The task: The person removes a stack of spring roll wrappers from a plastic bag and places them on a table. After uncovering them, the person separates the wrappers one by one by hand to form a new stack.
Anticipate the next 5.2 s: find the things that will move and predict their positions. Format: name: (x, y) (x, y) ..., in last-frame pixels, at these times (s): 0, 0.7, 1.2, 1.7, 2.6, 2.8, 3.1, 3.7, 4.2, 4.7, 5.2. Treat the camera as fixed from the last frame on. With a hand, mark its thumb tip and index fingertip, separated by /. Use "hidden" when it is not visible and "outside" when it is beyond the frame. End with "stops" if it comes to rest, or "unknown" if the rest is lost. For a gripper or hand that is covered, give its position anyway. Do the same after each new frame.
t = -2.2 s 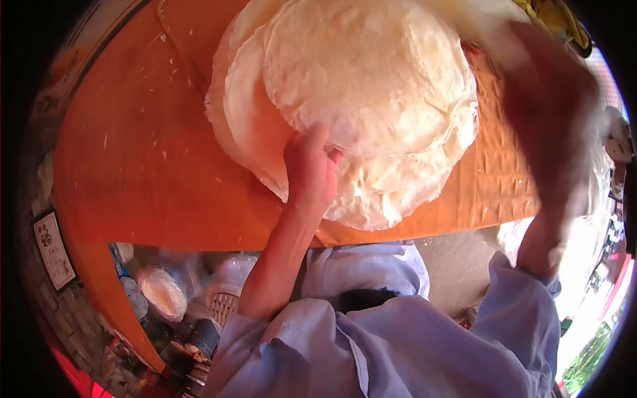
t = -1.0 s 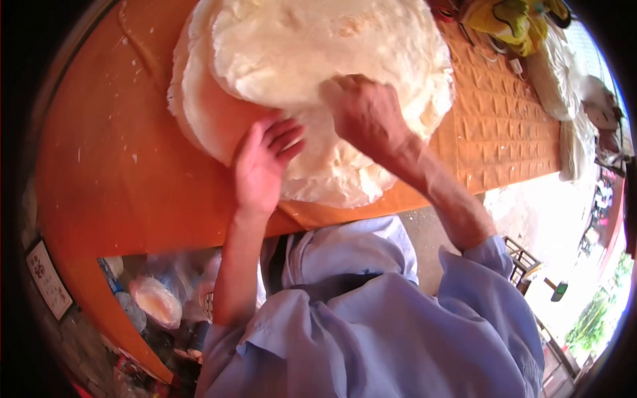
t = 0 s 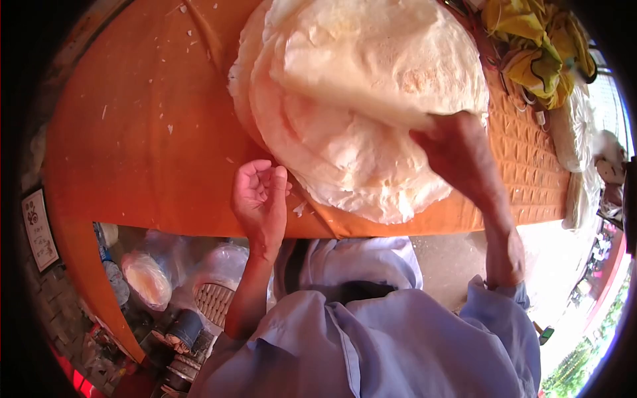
bunch of pale spring roll wrappers: (383, 65) (380, 60) (393, 43) (367, 84) (421, 41) (370, 62) (372, 79) (362, 82) (453, 59) (536, 63) (329, 95)
left hand: (287, 169)/(274, 159) (348, 129)/(344, 119) (292, 169)/(283, 156) (304, 179)/(297, 183) (291, 184)/(290, 176) (298, 180)/(295, 173) (312, 178)/(307, 168) (300, 149)/(301, 128) (311, 157)/(315, 141) (276, 170)/(280, 152) (270, 191)/(294, 169)
right hand: (421, 131)/(426, 132) (462, 85)/(466, 85) (415, 146)/(406, 140) (383, 164)/(382, 164) (484, 125)/(480, 106) (405, 153)/(396, 145) (383, 161)/(380, 158) (334, 165)/(351, 152) (511, 64)/(521, 64) (548, 68)/(539, 50) (318, 195)/(319, 187)

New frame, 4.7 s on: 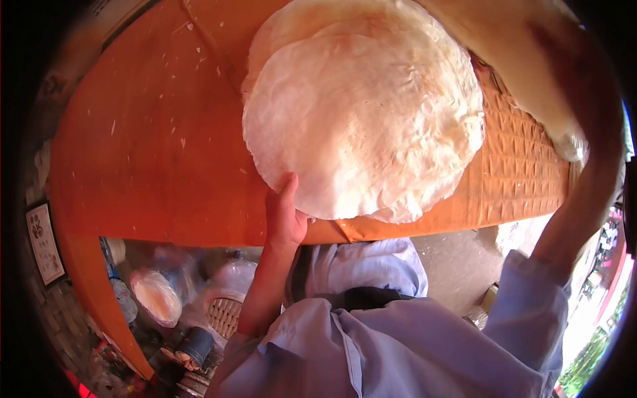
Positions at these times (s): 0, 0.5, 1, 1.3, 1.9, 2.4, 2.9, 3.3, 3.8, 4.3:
bunch of pale spring roll wrappers: (513, 55) (342, 102) (343, 113) (345, 125) (341, 115) (328, 115) (315, 132) (280, 134) (191, 165) (199, 162)
left hand: (291, 175)/(293, 160) (287, 194)/(308, 174) (260, 196)/(302, 170) (276, 180)/(301, 158) (243, 169)/(241, 157) (245, 158)/(241, 145) (244, 175)/(240, 159) (212, 181)/(206, 162) (150, 205)/(149, 198) (152, 202)/(137, 196)
right hand: (523, 57)/(514, 43) (333, 194)/(334, 187) (315, 210)/(315, 173) (301, 225)/(300, 214) (414, 86)/(412, 83) (413, 85)/(408, 79) (408, 108)/(402, 105) (345, 83)/(350, 73) (222, 149)/(227, 141) (235, 162)/(243, 132)

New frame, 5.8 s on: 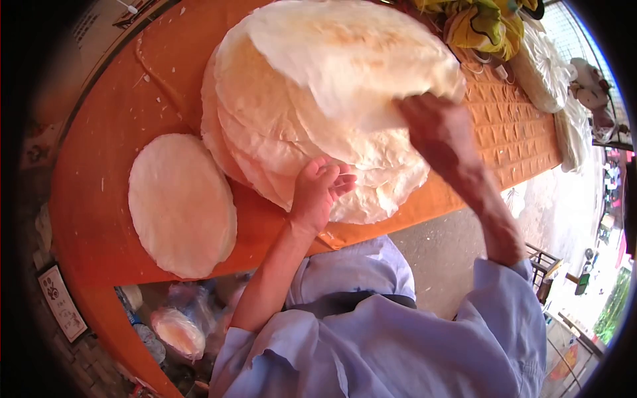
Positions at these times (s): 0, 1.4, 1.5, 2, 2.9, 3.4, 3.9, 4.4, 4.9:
bunch of browned spring roll wrappers: (358, 55) (315, 38) (318, 25) (302, 57) (297, 57) (291, 51) (366, 44) (320, 57) (297, 112)
left hand: (335, 166)/(336, 160) (280, 147)/(280, 138) (277, 141)/(277, 134) (275, 131)/(274, 134) (264, 114)/(265, 117) (256, 122)/(256, 116) (267, 170)/(260, 152) (258, 185)/(263, 169) (244, 195)/(267, 177)
right hand: (414, 117)/(406, 110) (385, 59)/(381, 59) (359, 73)/(356, 74) (312, 116)/(309, 114) (302, 129)/(302, 102) (303, 110)/(304, 109) (416, 0)/outside (327, 126)/(322, 125) (303, 198)/(305, 183)

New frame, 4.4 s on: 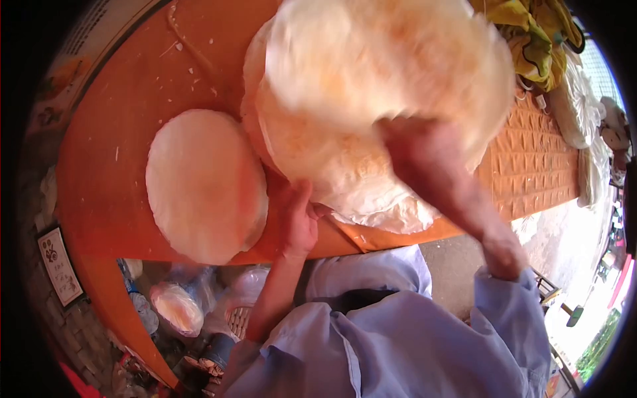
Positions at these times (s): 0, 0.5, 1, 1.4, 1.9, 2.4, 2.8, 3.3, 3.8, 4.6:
bunch of browned spring roll wrappers: (393, 60) (358, 113) (478, 60) (414, 96) (424, 74) (452, 66) (421, 100) (438, 68) (366, 80) (350, 90)
left hand: (307, 184)/(312, 165) (290, 191)/(315, 175) (360, 177)/(362, 168) (389, 180)/(391, 177) (383, 175)/(385, 167) (386, 184)/(387, 180) (400, 185)/(404, 185) (341, 191)/(341, 181) (332, 177)/(333, 176) (329, 163)/(333, 159)
right hand: (399, 138)/(393, 136) (356, 205)/(361, 191) (500, 103)/(494, 94) (432, 173)/(429, 159) (491, 128)/(490, 126) (505, 124)/(504, 119) (426, 184)/(427, 163) (481, 135)/(474, 127) (386, 156)/(383, 153) (341, 177)/(347, 138)

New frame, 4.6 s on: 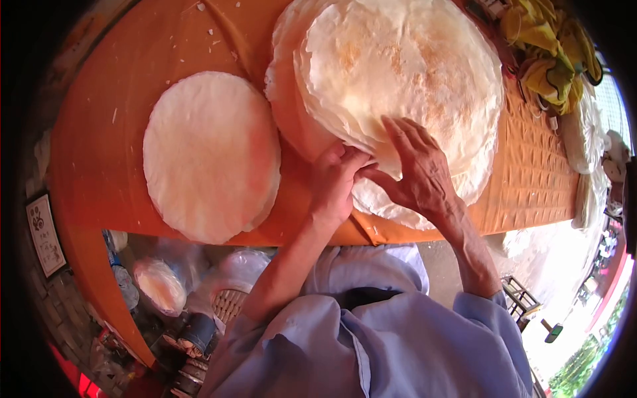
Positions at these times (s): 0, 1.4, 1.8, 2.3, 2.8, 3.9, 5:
bunch of browned spring roll wrappers: (400, 75) (421, 81) (422, 86) (422, 83) (433, 84) (418, 101) (413, 104)
left hand: (364, 145)/(367, 142) (372, 156)/(373, 160) (365, 157)/(373, 155) (355, 154)/(370, 147) (390, 147)/(397, 141) (347, 166)/(344, 169) (366, 179)/(370, 161)
right hand: (375, 162)/(388, 123) (438, 155)/(419, 129) (413, 172)/(408, 132) (394, 144)/(398, 138) (432, 147)/(434, 145) (407, 186)/(402, 175) (381, 180)/(399, 158)

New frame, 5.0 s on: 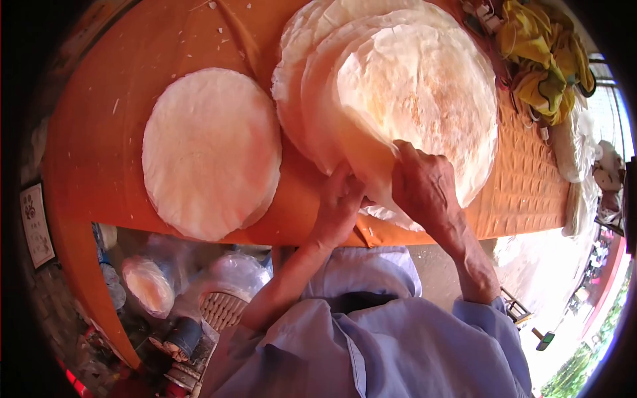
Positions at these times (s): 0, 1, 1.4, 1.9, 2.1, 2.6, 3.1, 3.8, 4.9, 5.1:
bunch of browned spring roll wrappers: (413, 107) (410, 150) (342, 130) (315, 131) (211, 135) (197, 155) (200, 154) (209, 151) stops
spring roll wrapper with a brown spot: hidden hidden hidden hidden hidden (408, 131) (408, 131) (408, 131) (424, 92) (419, 98)
left hand: (367, 175)/(371, 160) (261, 158)/(283, 137) (266, 162)/(262, 149) (220, 156)/(216, 145) (140, 184)/(143, 172) (155, 194)/(154, 186) (155, 197)/(150, 194) (246, 166)/(236, 146) (370, 175)/(361, 166) (375, 174)/(366, 165)
right hand: (380, 178)/(398, 158) (505, 177)/(495, 159) (428, 119)/(428, 121) (426, 83)/(423, 73) (306, 58)/(307, 55) (247, 130)/(253, 131) (248, 143)/(261, 122) (410, 221)/(407, 188) (464, 149)/(462, 142) (445, 164)/(444, 161)

